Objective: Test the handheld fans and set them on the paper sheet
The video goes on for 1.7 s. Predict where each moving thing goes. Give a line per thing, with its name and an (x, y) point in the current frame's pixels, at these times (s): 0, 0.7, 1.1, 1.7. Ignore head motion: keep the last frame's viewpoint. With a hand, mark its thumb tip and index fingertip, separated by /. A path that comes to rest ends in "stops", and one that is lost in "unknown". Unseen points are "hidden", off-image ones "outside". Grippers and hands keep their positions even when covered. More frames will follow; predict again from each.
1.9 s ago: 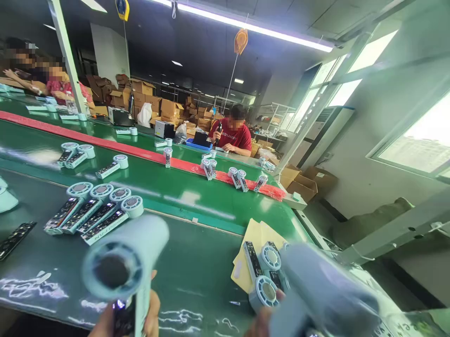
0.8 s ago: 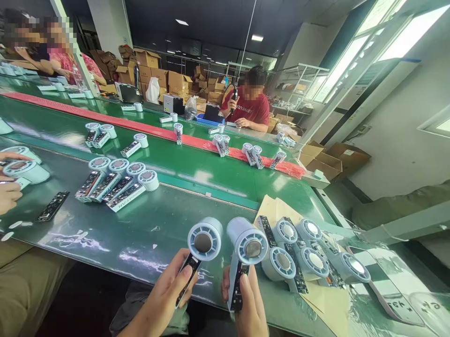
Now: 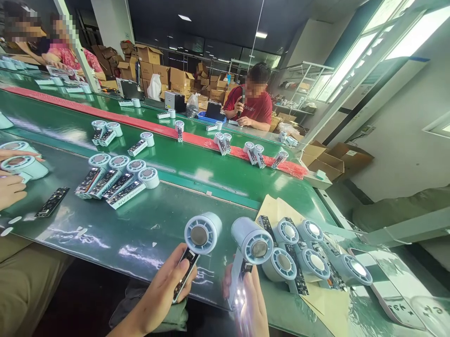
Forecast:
light blue handheld fan: (194, 253) (193, 247) (192, 250) (188, 229)
light blue handheld fan: (246, 262) (242, 254) (239, 256) (230, 233)
left hand: (187, 257)/(195, 265) (186, 255)/(195, 264) (187, 255)/(196, 263) (184, 235)/(187, 249)
right hand: (248, 267)/(233, 266) (245, 261)/(233, 268) (242, 264)/(230, 268) (226, 256)/(238, 240)

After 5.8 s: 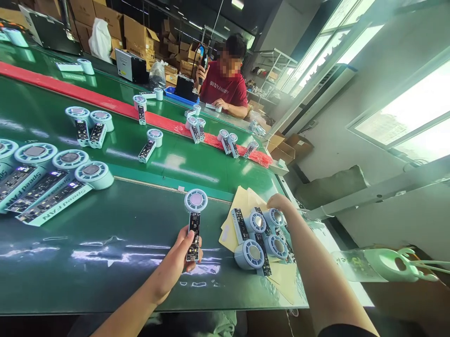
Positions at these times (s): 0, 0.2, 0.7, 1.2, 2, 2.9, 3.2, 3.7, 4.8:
light blue handheld fan: (194, 220) (195, 219) (192, 214) (193, 226) (219, 248) (294, 296) (287, 292) (267, 277) (260, 245)
left hand: (193, 230)/(200, 239) (193, 229)/(199, 241) (193, 228)/(200, 240) (197, 235)/(208, 247) (214, 253)/(218, 260) (224, 247)/(223, 261) (223, 247)/(223, 263) (232, 259)/(232, 256) (164, 151)/(151, 139)
right hand: (265, 200)/(267, 199) (264, 203)/(267, 204) (254, 192)/(259, 194) (221, 261)/(208, 259) (259, 276)/(250, 268) (240, 278)/(233, 272) (221, 294)/(223, 279) (222, 283)/(228, 275) unknown

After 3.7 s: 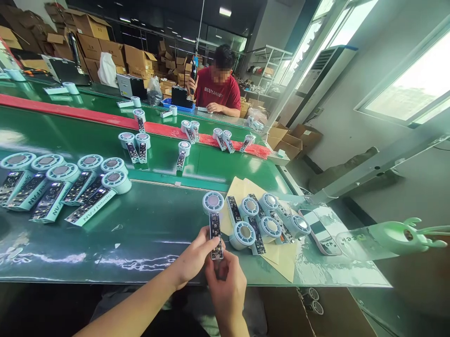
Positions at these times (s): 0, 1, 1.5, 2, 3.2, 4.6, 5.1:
light blue handheld fan: (214, 221) (226, 221) stops
light blue handheld fan: (183, 154) (183, 154) (183, 154) (192, 158) (190, 279) (188, 292) (189, 289)
light blue handheld fan: (143, 146) (143, 146) (153, 139) (134, 201) (130, 292) (155, 296) (158, 293)
light blue handheld fan: (130, 145) (130, 145) (145, 143) (124, 197) (127, 204) stops
left hand: (219, 235)/(221, 235) (159, 153)/(147, 144) (160, 154)/(155, 154) (130, 223)/(134, 215) (114, 304)/(130, 289) (145, 313)/(157, 294) (150, 311)/(160, 294)

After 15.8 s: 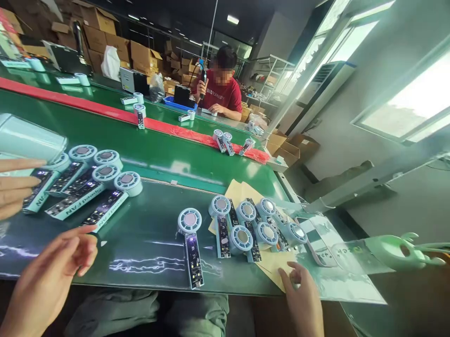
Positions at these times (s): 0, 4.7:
light blue handheld fan: (192, 243) (174, 307)
light blue handheld fan: (115, 199) (125, 321)
left hand: (80, 237)/(94, 230) outside
right hand: (283, 265)/(285, 266) outside/(175, 295)

